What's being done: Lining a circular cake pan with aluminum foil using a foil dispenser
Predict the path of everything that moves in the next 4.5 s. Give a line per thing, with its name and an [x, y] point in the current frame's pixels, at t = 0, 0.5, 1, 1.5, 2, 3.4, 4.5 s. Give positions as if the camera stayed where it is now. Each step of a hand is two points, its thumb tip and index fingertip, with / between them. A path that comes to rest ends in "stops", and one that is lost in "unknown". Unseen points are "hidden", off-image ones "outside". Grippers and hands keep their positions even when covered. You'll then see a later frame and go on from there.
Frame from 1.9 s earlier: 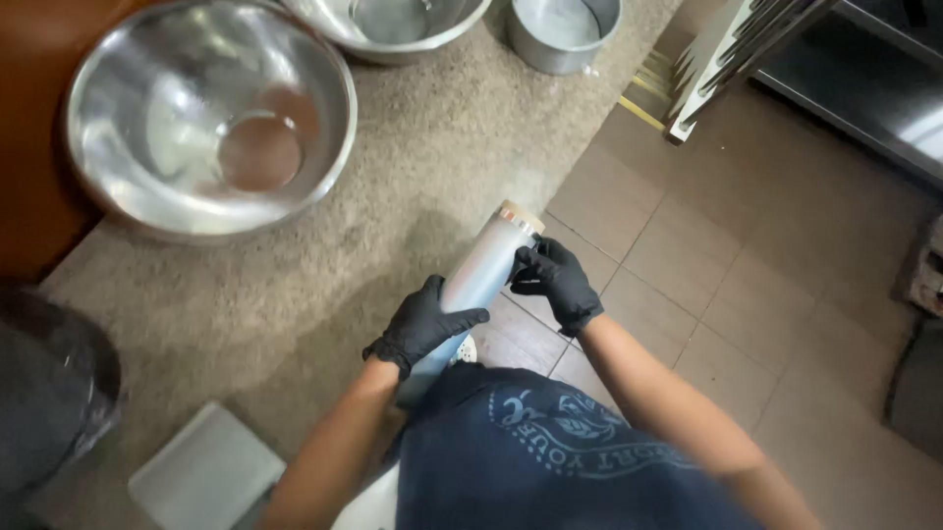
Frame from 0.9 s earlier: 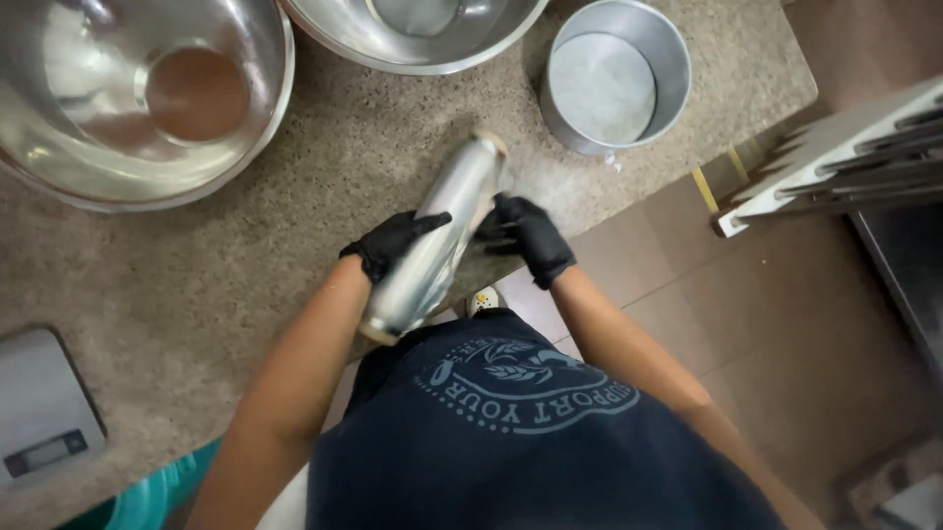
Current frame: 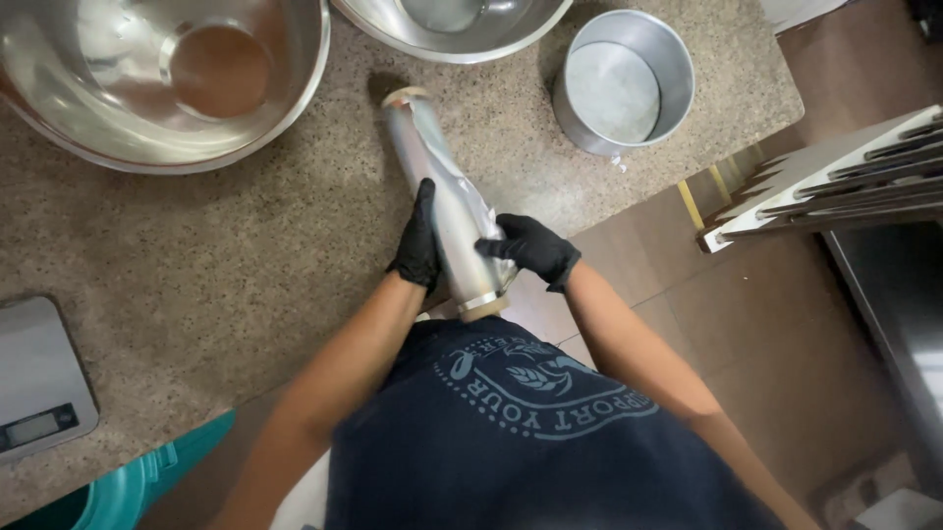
roll of aluminum foil: [445, 203] [401, 222] [399, 226] [401, 222] [411, 224] [382, 206] [385, 205]
left hand: [440, 177]/[454, 191] [395, 199]/[418, 209] [433, 289]/[432, 271] [357, 272]/[352, 245] [330, 229]/[325, 229] [252, 193]/[245, 194] [221, 181]/[214, 180]
right hand: [465, 244]/[477, 228] [462, 215]/[465, 202] [460, 216]/[459, 201] [469, 203]/[469, 192] [486, 180]/[481, 169] [496, 122]/[483, 93] [526, 105]/[511, 73]

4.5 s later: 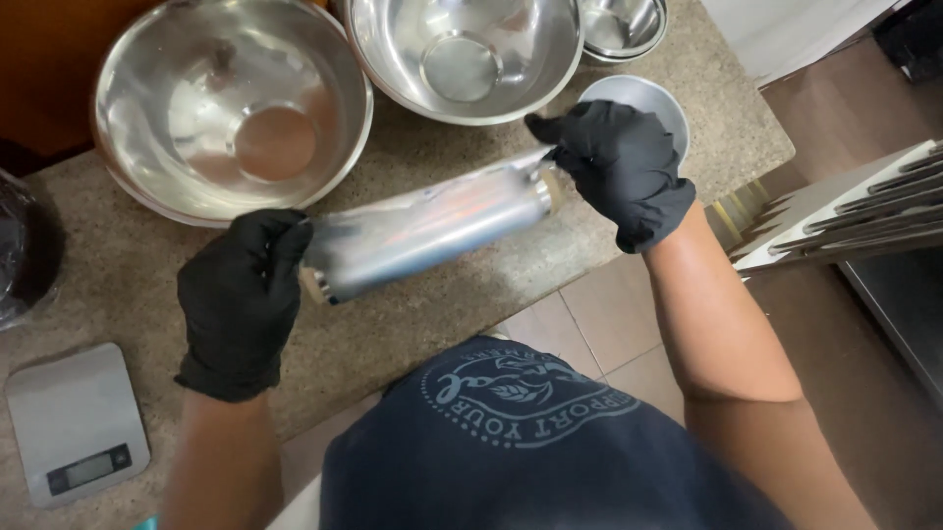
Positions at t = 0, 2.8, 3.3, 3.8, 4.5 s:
roll of aluminum foil: [432, 240] [429, 241] [416, 226] [401, 209] [412, 244]
left hand: [302, 224]/[296, 224] [13, 110]/[17, 111] unknown
right hand: [547, 154]/[534, 130] [715, 2]/outside unknown

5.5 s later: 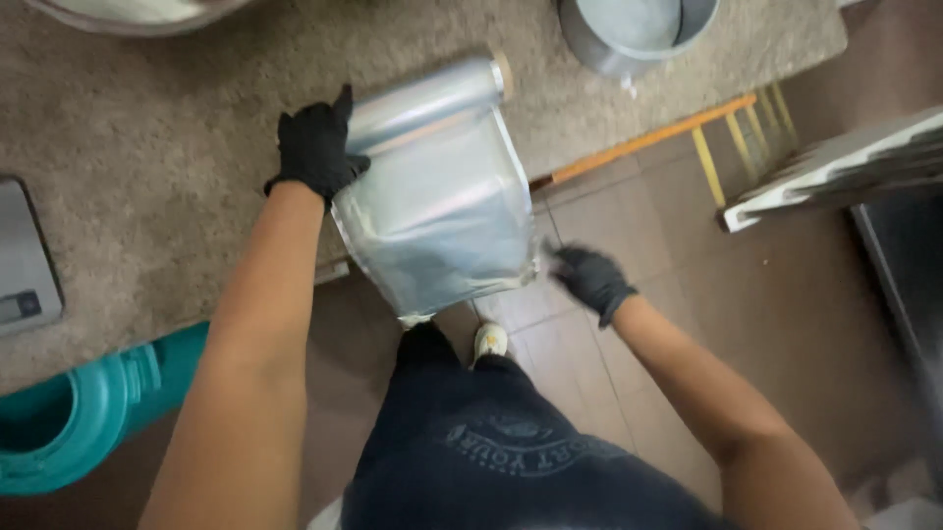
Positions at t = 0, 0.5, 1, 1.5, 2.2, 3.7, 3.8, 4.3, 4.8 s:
roll of aluminum foil: [405, 109] [386, 50] [375, 33] [377, 27] [368, 30] [365, 41] stops
round metal cake pan: [638, 15] [643, 12] [457, 102] [425, 114] [426, 122] [417, 116] stops
left hand: [369, 161]/[349, 85] [349, 106]/[323, 47] [336, 77]/[322, 26] [337, 97]/[310, 25] [319, 95]/[287, 12] [419, 269]/[407, 273] [399, 247]/[390, 267] [360, 231]/[352, 208] [350, 214]/[340, 227]
right hand: [556, 269]/[549, 246] [613, 67]/[629, 62] [483, 182]/[488, 156] [456, 188]/[459, 162] [460, 196]/[462, 172] [537, 206]/[550, 193] [536, 191]/[544, 164] [539, 140]/[523, 116] [524, 139]/[524, 130]

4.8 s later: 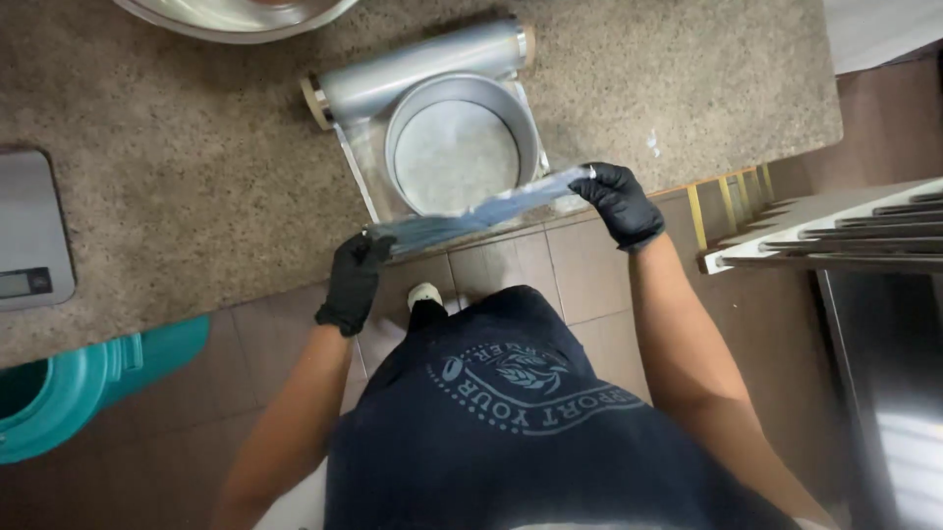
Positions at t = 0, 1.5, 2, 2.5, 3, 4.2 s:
left hand: [389, 237]/[379, 248] [493, 206]/[486, 212] [487, 235]/[464, 205] [477, 212]/[464, 218] [436, 219]/[410, 219] [500, 235]/[475, 218]
right hand: [563, 189]/[564, 180] [514, 183]/[510, 166] [499, 210]/[509, 197] [488, 219]/[485, 197] [484, 207]/[506, 207] [486, 201]/[469, 179]

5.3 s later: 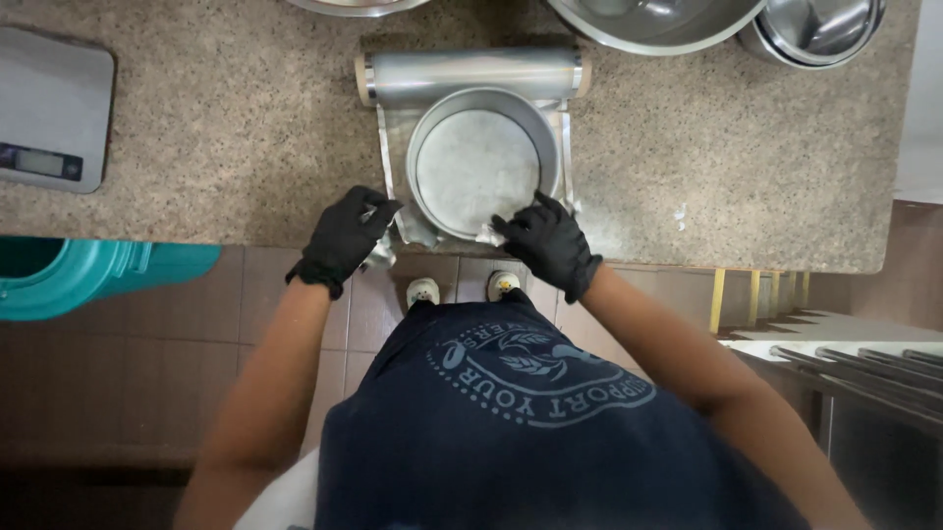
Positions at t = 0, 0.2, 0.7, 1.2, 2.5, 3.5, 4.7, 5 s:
crumpled scrap of aluminum foil: hidden hidden hidden hidden [525, 265] [674, 268] [305, 267] [104, 336]
left hand: [404, 202]/[389, 204] [428, 177]/[400, 187] [431, 238]/[426, 219] [442, 240]/[424, 220] [447, 237]/[422, 217] [450, 238]/[428, 219] [300, 238]/[299, 223] [124, 320]/[79, 321]
right hand: [500, 247]/[490, 220] [504, 265]/[500, 249] [478, 294]/[469, 255] [442, 254]/[457, 258] [468, 277]/[487, 251] [698, 265]/[719, 284] [296, 285]/[264, 264] [321, 271]/[275, 225]

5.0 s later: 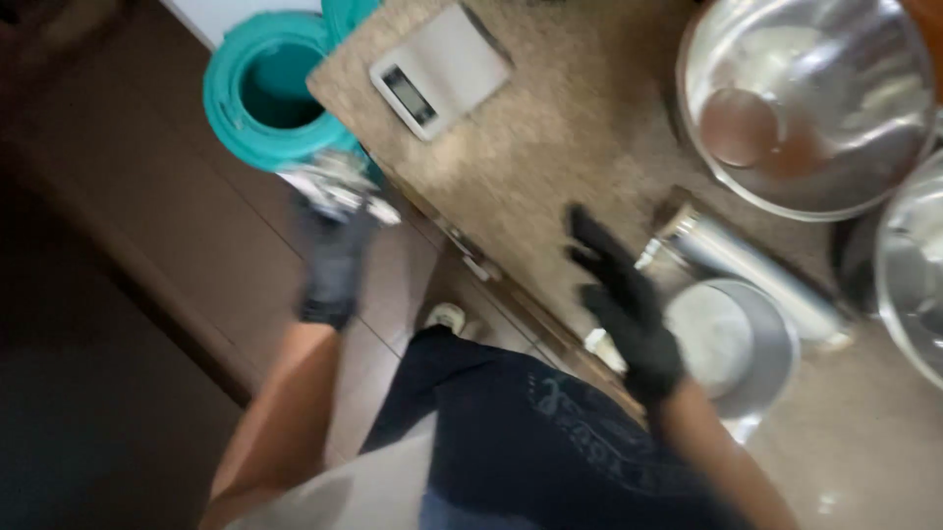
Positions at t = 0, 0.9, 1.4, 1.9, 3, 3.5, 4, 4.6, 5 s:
roll of aluminum foil: [753, 277] [753, 277] [753, 277] [753, 277] [768, 302] [775, 297] [772, 291] [800, 277] [786, 264]
round metal cake pan: [725, 350] [725, 350] [689, 318] [592, 210] [569, 166] stops
left hand: [360, 189]/[333, 164] [626, 285]/[637, 235] [640, 265]/[631, 244] [531, 176]/[513, 155] [699, 318]/[760, 297] [743, 313]/[769, 282] [728, 319]/[776, 297] [752, 317]/[824, 277] [740, 299]/[800, 257]
right hand: [575, 294]/[576, 237] [696, 438]/[711, 434] [669, 396]/[659, 404] [653, 390]/[648, 398] [648, 416]/[641, 427] [622, 420]/[597, 434] [616, 442]/[617, 446] [606, 438]/[601, 441] [599, 436]/[597, 435]

